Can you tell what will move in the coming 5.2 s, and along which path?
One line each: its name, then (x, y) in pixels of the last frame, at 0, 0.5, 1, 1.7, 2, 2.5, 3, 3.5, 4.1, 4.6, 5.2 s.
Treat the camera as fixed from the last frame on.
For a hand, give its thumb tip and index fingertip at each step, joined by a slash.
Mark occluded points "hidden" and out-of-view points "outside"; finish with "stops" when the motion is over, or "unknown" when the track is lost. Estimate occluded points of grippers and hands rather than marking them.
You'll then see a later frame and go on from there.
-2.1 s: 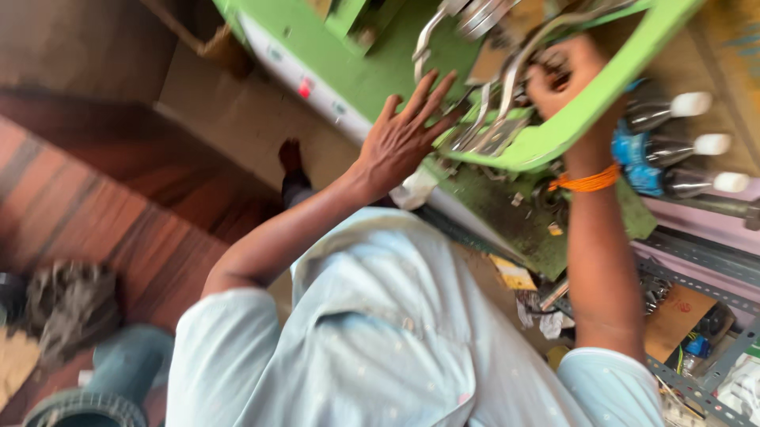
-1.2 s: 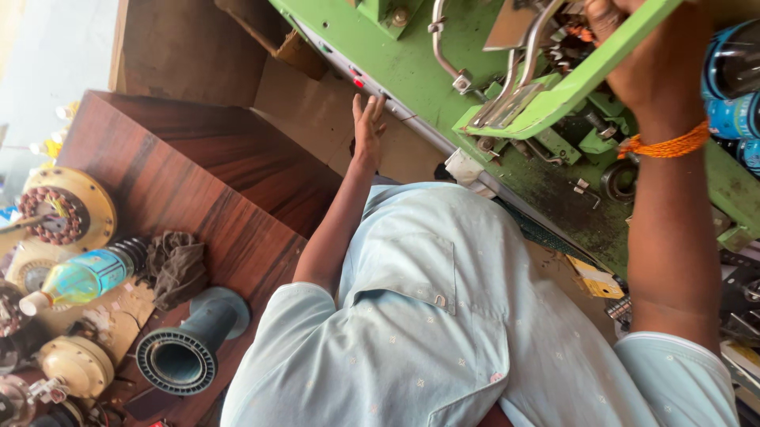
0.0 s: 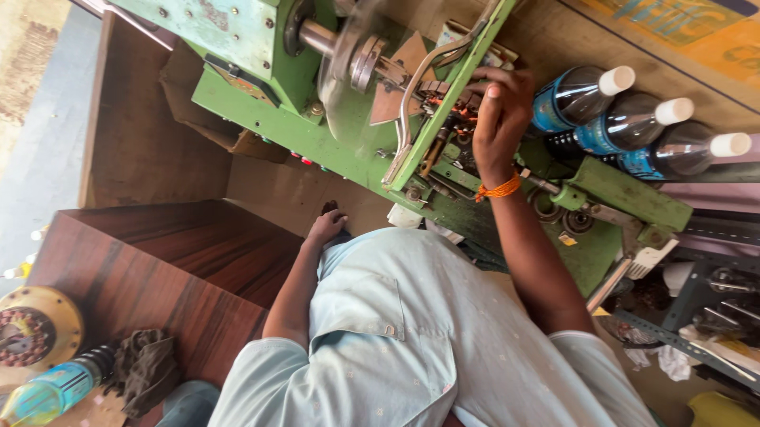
left hand: (353, 212)/(349, 207) (374, 226)/(374, 219) (390, 249)/(405, 229) (399, 244)/(412, 227) (388, 242)/(394, 226) (361, 235)/(361, 224) (389, 258)/(404, 243) (385, 254)/(397, 235) (382, 259)/(404, 246) (395, 254)/(407, 250) (364, 233)/(375, 220)
right hand: (490, 82)/(471, 81) (494, 87)/(466, 77) (496, 88)/(467, 83) (507, 76)/(485, 72) (514, 75)/(486, 64) (515, 77)/(480, 75) (517, 88)/(492, 79) (519, 89)/(483, 86) (517, 92)/(482, 90) stops

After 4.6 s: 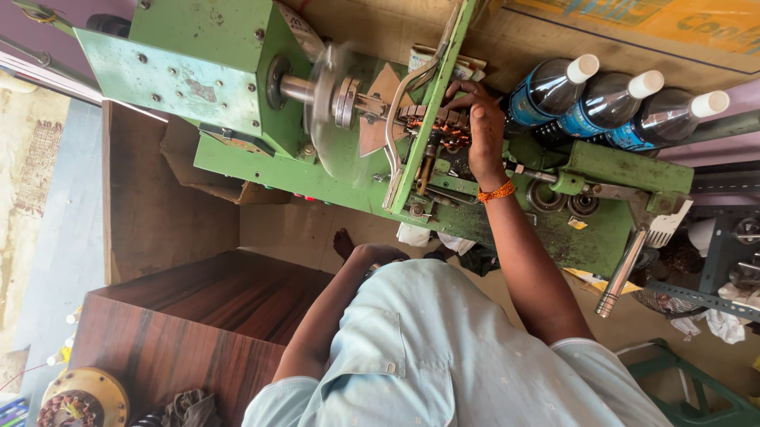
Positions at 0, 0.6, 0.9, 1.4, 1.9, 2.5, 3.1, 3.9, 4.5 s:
left hand: (408, 272)/(419, 266) (375, 258)/(383, 243) (375, 256)/(370, 243) (375, 258)/(372, 251) (373, 259)/(370, 252) (372, 260)/(370, 254) (345, 252)/(343, 245) (347, 257)/(346, 250) (220, 250)/(224, 242)
right hand: (478, 107)/(448, 111) (479, 109)/(447, 112) (479, 110)/(448, 112) (480, 112)/(448, 112) (487, 109)/(474, 103) (486, 117)/(455, 110) (531, 135)/(519, 133) (540, 132)/(534, 141) (698, 178)/(689, 184)

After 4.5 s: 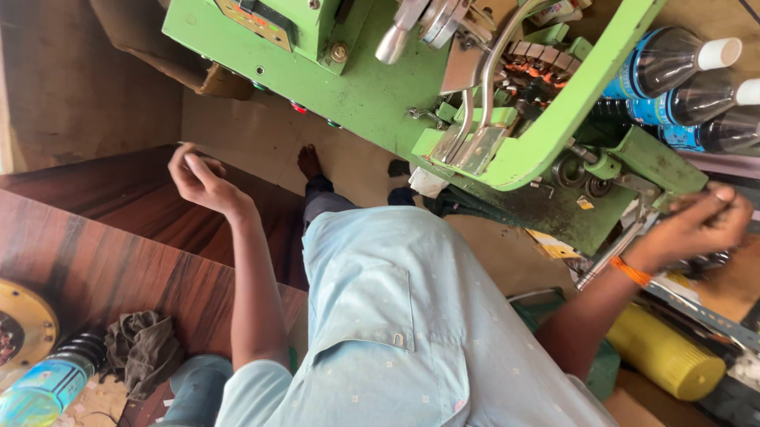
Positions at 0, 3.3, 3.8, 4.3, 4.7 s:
copper-wound fan stator: (537, 74) (537, 74) (550, 86) (556, 90) (569, 84)
left hand: (187, 155)/(193, 145) (407, 145)/(437, 138) (414, 165)/(438, 142) (357, 92)/(381, 96) (512, 97)/(508, 57)
right hand: (725, 190)/(710, 193) (759, 163)/(759, 151) (549, 82)/(550, 57) (584, 96)/(577, 60) (604, 80)/(595, 50)

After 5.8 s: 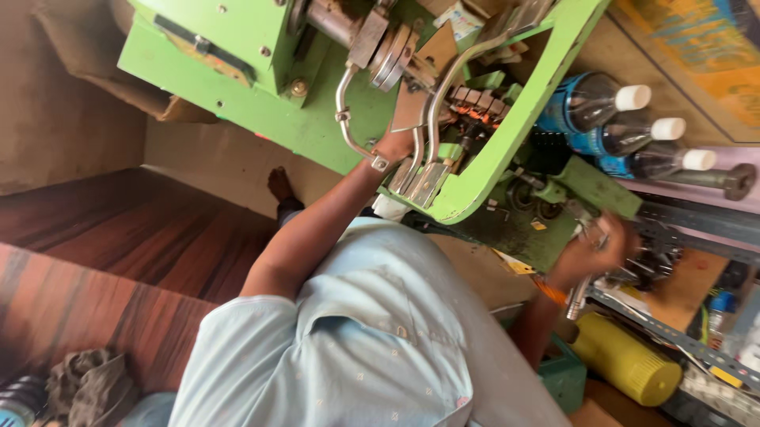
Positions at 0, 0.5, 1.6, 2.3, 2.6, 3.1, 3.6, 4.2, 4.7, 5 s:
copper-wound fan stator: (477, 109) (485, 114) (443, 132) (466, 111) (467, 109) (470, 101) (469, 109) (476, 98) (464, 106) (466, 105)
steel winding flyer with curved arm: (389, 55) (389, 55) (389, 55) (389, 55) (382, 61) (385, 61) (365, 171) (386, 65) stops
steel lever handle: (578, 294) (561, 275) stops
left hand: (452, 114)/(445, 92) (452, 117)/(451, 111) (435, 146)/(443, 142) (389, 110)/(400, 101) outside (335, 80)/(336, 47) (406, 24)/(396, 12) (188, 135)/(208, 122) (194, 108)/(176, 98) (214, 132)/(186, 114)
right hand: (603, 223)/(601, 217) (580, 294)/(547, 293) (540, 128)/(533, 90) (482, 103)/(484, 90) (447, 114)/(463, 73) (452, 112)/(465, 82) (458, 116)/(466, 88) (470, 106)/(474, 97) (462, 108)/(468, 95) (463, 105)/(470, 90)

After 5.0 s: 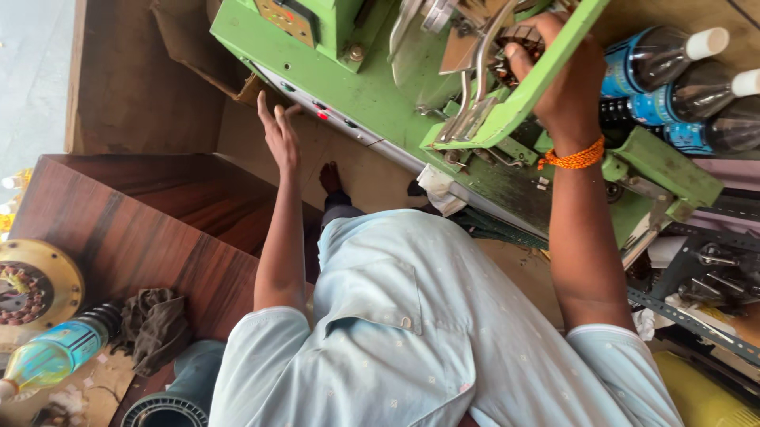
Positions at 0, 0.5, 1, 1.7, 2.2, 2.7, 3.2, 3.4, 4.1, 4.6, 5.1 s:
copper-wound fan stator: (522, 50) (524, 47) (539, 54) stops
left hand: (278, 103)/(256, 87) (311, 174)/(293, 163) (354, 161)/(351, 154) (311, 194)/(314, 194) (340, 312)/(348, 308) (351, 315)/(356, 312) (351, 306)/(353, 305) (348, 298)/(349, 298) (352, 282)/(351, 285) (362, 273)/(358, 278) (325, 239)/(322, 241)
right hand: (519, 53)/(528, 36) (550, 48)/(540, 22) (581, 35)/(569, 9) (570, 32)/(548, 19) (568, 35)/(542, 30) (568, 33)/(540, 35) (563, 30)/(537, 37) (561, 31)/(537, 37) (555, 29)/(531, 23) (564, 28)/(533, 8) (558, 20)/(533, 13)

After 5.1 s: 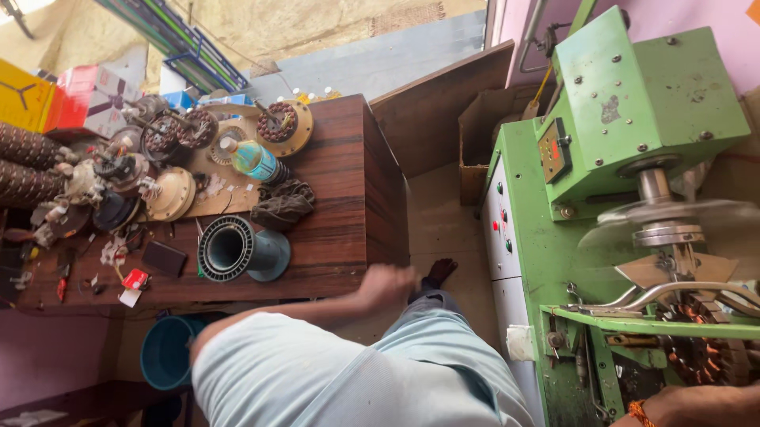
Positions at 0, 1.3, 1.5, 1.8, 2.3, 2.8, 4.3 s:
left hand: (409, 284)/(406, 284) (405, 285)/(411, 284) (414, 287)/(420, 283) (424, 284)/(429, 281) (426, 283)/(433, 279) stops
right hand: (754, 365)/(734, 338) (745, 389)/(720, 363) (758, 385)/(726, 355) (759, 381)/(728, 353) (748, 383)/(715, 345) (753, 380)/(716, 347) (755, 384)/(718, 350)

